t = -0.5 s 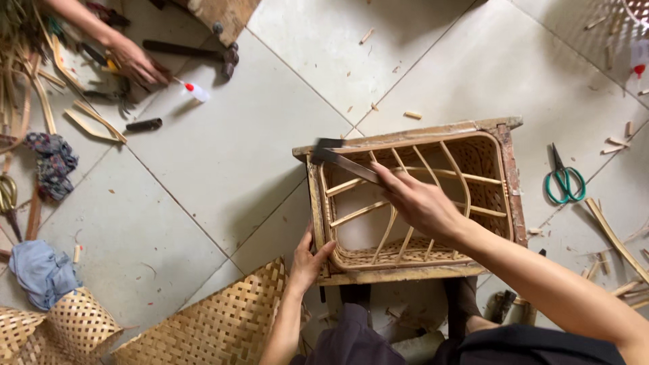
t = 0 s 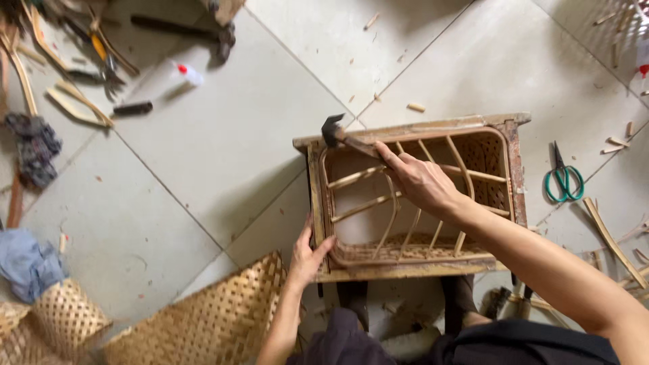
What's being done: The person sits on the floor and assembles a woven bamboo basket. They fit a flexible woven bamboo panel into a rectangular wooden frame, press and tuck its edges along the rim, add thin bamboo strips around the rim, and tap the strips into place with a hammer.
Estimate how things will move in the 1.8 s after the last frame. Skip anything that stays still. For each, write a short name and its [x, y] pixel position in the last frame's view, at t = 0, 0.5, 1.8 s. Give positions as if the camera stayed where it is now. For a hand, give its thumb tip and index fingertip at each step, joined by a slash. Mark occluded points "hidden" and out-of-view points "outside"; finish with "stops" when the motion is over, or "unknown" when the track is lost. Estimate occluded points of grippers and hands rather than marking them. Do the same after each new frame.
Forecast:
hammer with dark metal head: [354, 144] [338, 156] [532, 164]
left hand: [334, 238]/[309, 213] [338, 254]/[311, 218] [328, 258]/[312, 231]
right hand: [388, 174]/[377, 140] [380, 180]/[367, 149] [541, 202]/[554, 172]

